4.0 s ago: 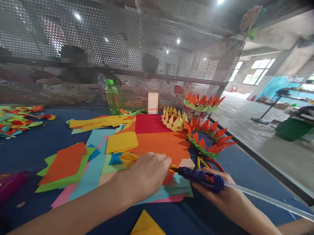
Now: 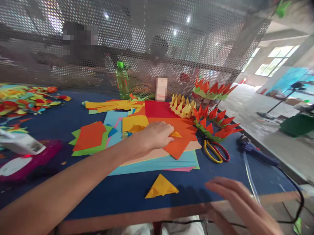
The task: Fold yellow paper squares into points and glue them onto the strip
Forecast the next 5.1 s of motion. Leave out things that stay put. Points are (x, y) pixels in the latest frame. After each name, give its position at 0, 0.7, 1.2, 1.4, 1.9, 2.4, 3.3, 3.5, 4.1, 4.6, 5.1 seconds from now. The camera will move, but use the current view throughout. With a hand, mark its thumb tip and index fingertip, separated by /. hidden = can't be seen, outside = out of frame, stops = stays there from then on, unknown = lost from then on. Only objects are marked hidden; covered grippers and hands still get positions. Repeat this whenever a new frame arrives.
folded yellow paper triangle: (161, 187) (170, 184) (194, 151) (193, 150) (191, 152) (191, 152) (189, 152) (189, 153) (186, 157) (189, 160) (190, 162)
yellow paper strip with points: (140, 129) (169, 133) (175, 146) (175, 147) (175, 148) (175, 147) (179, 148) (179, 148) (139, 138) (138, 139) (143, 139)
left hand: (173, 140)/(169, 136) (172, 140)/(168, 137) (173, 150)/(173, 152) (176, 155)/(172, 154) (178, 157)/(172, 157) (181, 157)/(174, 157) (180, 154)/(176, 158) (178, 152)/(175, 158) (181, 155)/(179, 162) (179, 155)/(180, 163) (179, 157)/(180, 164)
right hand: (216, 205)/(213, 184) (175, 186)/(172, 183) (200, 155)/(196, 151) (200, 155)/(198, 151) (198, 156)/(196, 152) (198, 156)/(195, 152) (198, 156)/(194, 154) (198, 156)/(193, 154) (192, 158)/(184, 157) (186, 162)/(182, 160) (186, 162)/(186, 169)

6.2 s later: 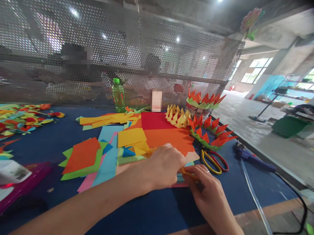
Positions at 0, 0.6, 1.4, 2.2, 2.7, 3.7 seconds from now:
folded yellow paper triangle: (187, 173) (189, 173) (176, 148) (177, 147) (179, 149) hidden
yellow paper strip with points: (147, 151) (147, 154) (138, 146) (137, 147) (141, 146) (149, 146)
orange and green paper crown: (210, 134) (210, 134) (210, 134) (210, 134) (211, 130) (238, 70)
left hand: (176, 167)/(177, 172) (177, 167)/(179, 171) (170, 150)/(169, 142) (175, 150)/(177, 142) (176, 152)/(179, 146) (183, 159)/(186, 154)
right hand: (186, 174)/(182, 174) (189, 172)/(186, 174) (196, 176)/(196, 175) (226, 156)/(227, 140) (215, 140)/(215, 137) (230, 91)/(233, 87)

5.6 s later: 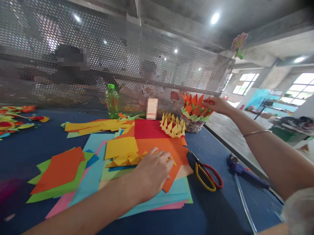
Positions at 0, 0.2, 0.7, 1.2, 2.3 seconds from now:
folded yellow paper triangle: (172, 162) (172, 162) (170, 164) (169, 165) (178, 147)
yellow paper strip with points: (137, 159) (137, 159) (112, 168) (142, 165) (158, 144)
left hand: (169, 176)/(171, 167) (170, 176)/(171, 168) (167, 167)/(169, 160) (141, 155)/(142, 146) (159, 142)/(159, 136)
right hand: (204, 102)/(206, 99) (207, 101)/(208, 97) (239, 199)/(221, 182) outside unknown

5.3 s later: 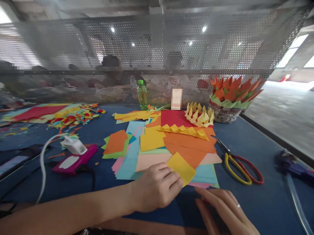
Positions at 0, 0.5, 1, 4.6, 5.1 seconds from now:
yellow paper square: (181, 168) (182, 175) (181, 180) (189, 193) (189, 190)
left hand: (180, 184)/(182, 183) (180, 198)/(181, 193) (169, 161)/(172, 167) (174, 186)/(181, 182) (181, 198)/(188, 202)
right hand: (202, 202)/(197, 189) (196, 188)/(191, 186) (197, 195)/(190, 191) unknown

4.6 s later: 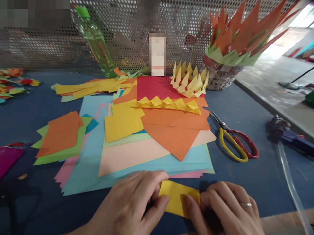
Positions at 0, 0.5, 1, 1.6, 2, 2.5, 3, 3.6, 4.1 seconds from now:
yellow paper square: (180, 198) (179, 193) (180, 199) (181, 205) (181, 209) stops
left hand: (158, 188)/(168, 183) (169, 210)/(178, 207) (167, 231)/(185, 220) outside/(179, 219) outside/(169, 219) outside/(166, 220) outside/(163, 219) outside/(155, 213) outside/(157, 214)

